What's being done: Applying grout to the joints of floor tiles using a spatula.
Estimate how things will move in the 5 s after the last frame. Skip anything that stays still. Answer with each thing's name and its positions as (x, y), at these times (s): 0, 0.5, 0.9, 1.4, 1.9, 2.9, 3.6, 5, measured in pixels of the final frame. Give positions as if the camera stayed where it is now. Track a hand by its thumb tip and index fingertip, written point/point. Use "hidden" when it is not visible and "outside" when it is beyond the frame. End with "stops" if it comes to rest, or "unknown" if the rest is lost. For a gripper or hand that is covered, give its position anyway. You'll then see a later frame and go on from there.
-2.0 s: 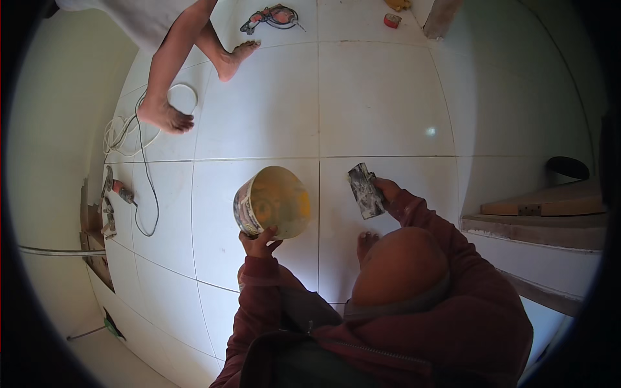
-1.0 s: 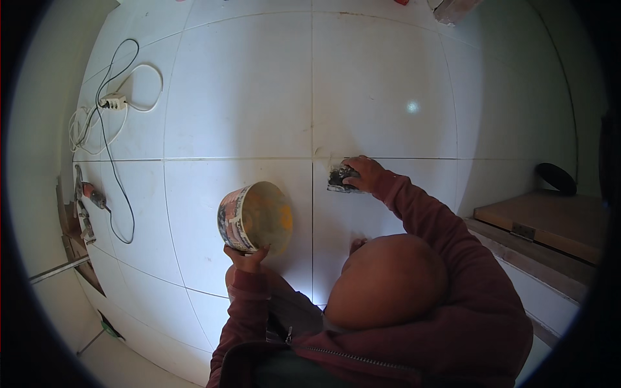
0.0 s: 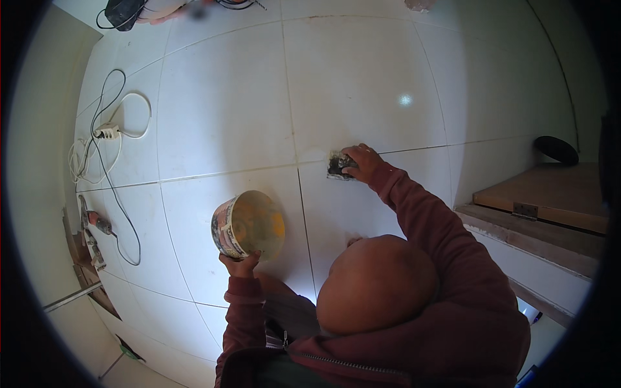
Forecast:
black grout spatula: (341, 166) (353, 162) (322, 184) (362, 176) (341, 170) (390, 160) (394, 171) (404, 161)
right hand: (345, 176)/(343, 159) (352, 164)/(362, 151) (323, 187)/(327, 170) (365, 178)/(362, 159) (343, 176)/(348, 159) (389, 165)/(396, 152) (400, 173)/(396, 157) (405, 167)/(410, 152)

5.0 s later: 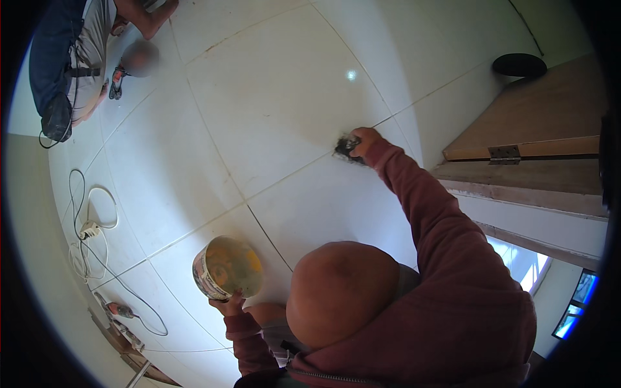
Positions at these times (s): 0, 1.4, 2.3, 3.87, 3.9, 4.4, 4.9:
black grout spatula: (348, 148) (371, 132) (390, 138) (383, 128) (382, 129) (393, 128) (404, 126)
right hand: (351, 153)/(351, 137) (381, 138)/(372, 125) (395, 131)/(384, 126) (391, 130)/(383, 125) (389, 126)/(382, 120) (402, 123)/(395, 116) (409, 132)/(404, 118)

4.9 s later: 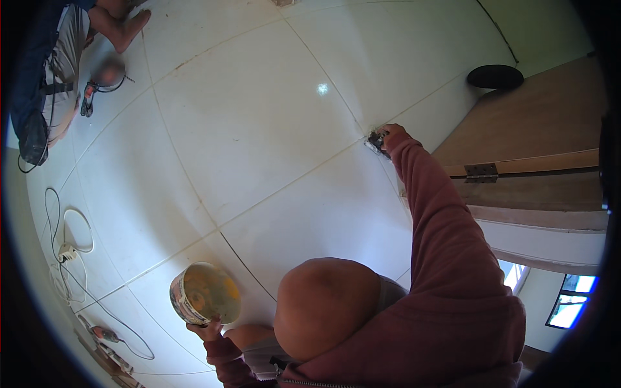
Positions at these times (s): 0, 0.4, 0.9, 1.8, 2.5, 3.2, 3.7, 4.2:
plastic grout bucket: (205, 294) (203, 294) (204, 294) (209, 260) (207, 245) (193, 278) (197, 287) (200, 286)
black grout spatula: (377, 142) (369, 140) (368, 142) (288, 226) (270, 252) (381, 165) (365, 146) (386, 140)
left hand: (215, 314)/(189, 310) (215, 316)/(188, 308) (212, 314)/(188, 309) (227, 293)/(193, 278) (232, 271)/(193, 256) (198, 307)/(178, 297) (204, 311)/(184, 307) (206, 310)/(187, 306)
right hand: (383, 149)/(378, 133) (379, 143)/(371, 133) (379, 140)/(371, 132) (287, 213)/(272, 206) (263, 249)/(253, 236) (384, 161)/(383, 152) (370, 144)/(370, 134) (388, 134)/(388, 130)

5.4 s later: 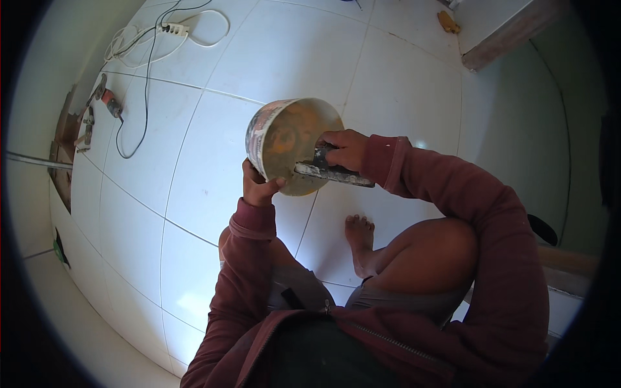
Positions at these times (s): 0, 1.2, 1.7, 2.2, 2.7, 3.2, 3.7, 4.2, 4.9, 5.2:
plastic grout bucket: (294, 144) (210, 196) stops
black grout spatula: (330, 170) (339, 197) (343, 192) (347, 182) (334, 199) (347, 171) (350, 157) (354, 168) (360, 156) (344, 173)
left hand: (281, 183)/(267, 149) (206, 213)/(209, 208) (224, 227)/(208, 231) (233, 228)/(213, 230) (233, 235)/(215, 233) unknown
right hand: (327, 158)/(320, 148) (350, 194)/(337, 188) (352, 186)/(340, 183) (358, 180)/(348, 179) (347, 190)/(335, 185) (357, 166)/(345, 164) (360, 151)/(349, 148) (364, 163)/(353, 159) (367, 146)/(357, 144) (356, 165)/(345, 161)

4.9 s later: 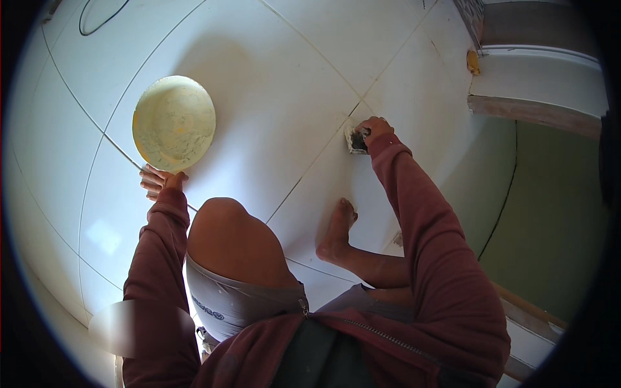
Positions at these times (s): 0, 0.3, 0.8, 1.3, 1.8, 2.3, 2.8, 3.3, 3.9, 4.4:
black grout spatula: (357, 140) (334, 151) (365, 125) (361, 132) (373, 119) (361, 120) (363, 117) (360, 136) (369, 113) (369, 131)
right hand: (370, 134)/(360, 127) (351, 148)/(340, 138) (374, 131)/(368, 115) (376, 128)/(367, 117) (381, 121)/(374, 109) (374, 121)/(364, 112) (379, 119)/(370, 108) (370, 132)/(360, 125) (378, 113)/(372, 104) (380, 127)/(371, 119)

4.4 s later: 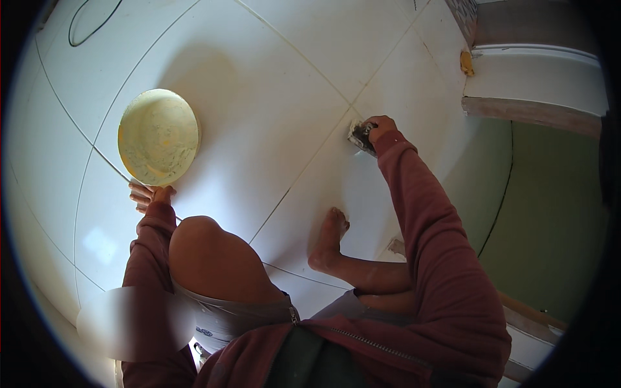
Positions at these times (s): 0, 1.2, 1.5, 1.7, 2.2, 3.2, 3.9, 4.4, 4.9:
black grout spatula: (361, 137) (371, 112) (335, 152) (353, 133) (355, 123) (293, 221) (309, 187) (214, 152) (192, 150)
left hand: (170, 189)/(138, 177) (169, 187)/(140, 174) (167, 187)/(139, 176) (164, 187)/(141, 175) (168, 187)/(142, 175) (170, 184)/(145, 173) (178, 181)/(145, 166) (190, 176)/(142, 172) unknown
right hand: (373, 132)/(363, 125) (378, 109)/(374, 96) (345, 155)/(337, 140) (362, 141)/(357, 122) (370, 123)/(364, 113) (304, 217)/(292, 207) (322, 188)/(312, 176) (224, 139)/(208, 125) (179, 131)/(182, 134)

